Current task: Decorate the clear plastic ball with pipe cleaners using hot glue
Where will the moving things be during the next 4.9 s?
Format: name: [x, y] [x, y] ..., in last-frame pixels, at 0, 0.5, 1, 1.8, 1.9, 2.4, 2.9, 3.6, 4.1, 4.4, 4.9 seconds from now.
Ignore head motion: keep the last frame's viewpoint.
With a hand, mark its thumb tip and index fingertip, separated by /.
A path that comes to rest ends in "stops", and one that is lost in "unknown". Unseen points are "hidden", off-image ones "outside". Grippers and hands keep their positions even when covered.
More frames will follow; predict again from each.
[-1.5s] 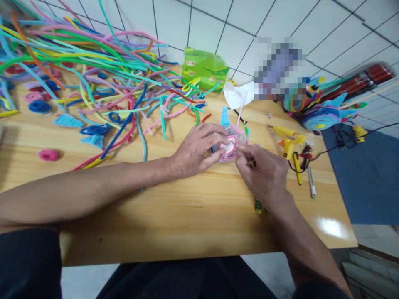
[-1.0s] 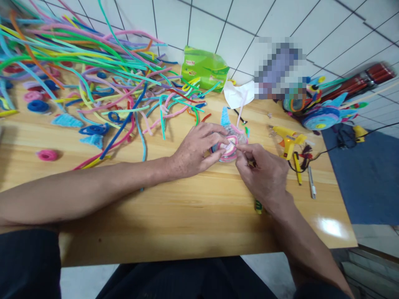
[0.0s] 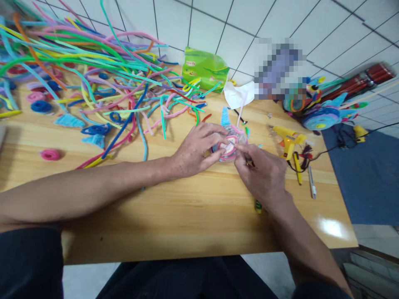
small metal scissors: [244, 156] [267, 137] [257, 140] [255, 140] [257, 140] [254, 138] [275, 129] [239, 155] stops
left hand: [224, 150]/[228, 145] [223, 149]/[228, 145] [223, 148]/[227, 144] [222, 147]/[227, 143] [223, 147]/[226, 143] [222, 146]/[226, 142] [223, 146]/[226, 142] [223, 146]/[227, 142] [224, 144]/[228, 142] [233, 137]/[231, 134] [234, 139]/[241, 138]
right hand: [240, 153]/[235, 158] [268, 139]/[266, 132] [257, 142]/[253, 138] [263, 142]/[262, 138] [270, 140]/[269, 138] [255, 133]/[254, 136] [276, 124]/[279, 124] [235, 155]/[229, 153] stops

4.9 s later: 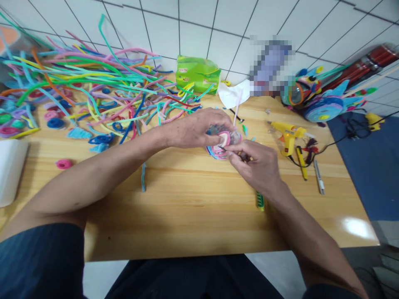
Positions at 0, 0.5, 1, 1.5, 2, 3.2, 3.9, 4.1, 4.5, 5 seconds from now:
small metal scissors: [232, 152] [226, 153] [224, 153] [224, 153] [221, 154] [220, 155] [239, 144] [267, 142] [256, 147] [256, 147]
left hand: [226, 138]/[234, 137] [225, 137]/[234, 135] [225, 138]/[235, 135] [224, 140]/[234, 137] [223, 140]/[233, 137] [226, 139]/[233, 136] [220, 145]/[233, 137] [219, 144]/[232, 136] [218, 141]/[229, 129] [221, 142]/[229, 129]
right hand: [231, 152]/[223, 153] [232, 153]/[224, 155] [230, 153]/[223, 155] [233, 153]/[225, 156] [232, 155]/[225, 156] [231, 155]/[227, 158] [253, 144]/[250, 144] [269, 139]/[266, 136] [278, 144]/[278, 143] [277, 138]/[284, 140]

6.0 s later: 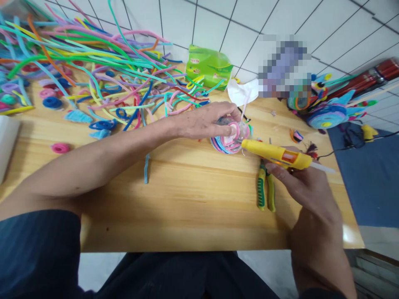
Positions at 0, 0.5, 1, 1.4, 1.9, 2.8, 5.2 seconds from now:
yellow hot glue gun: [279, 155] [273, 154] [271, 155] [272, 155] [270, 156] [270, 156] hidden
right hand: [265, 163]/[266, 165] [262, 163]/[260, 159] stops

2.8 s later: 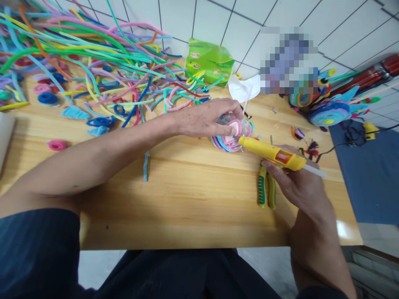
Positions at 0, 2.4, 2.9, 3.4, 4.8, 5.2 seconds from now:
small metal scissors: [271, 139] [271, 139] [271, 139] [271, 139] [252, 145] [243, 147]
yellow hot glue gun: [274, 153] hidden hidden [299, 134] stops
left hand: [234, 131]/[241, 124] [233, 133]/[241, 126] [229, 135]/[243, 125] [229, 133]/[240, 122] [230, 143]/[243, 128] [232, 146]/[243, 128]

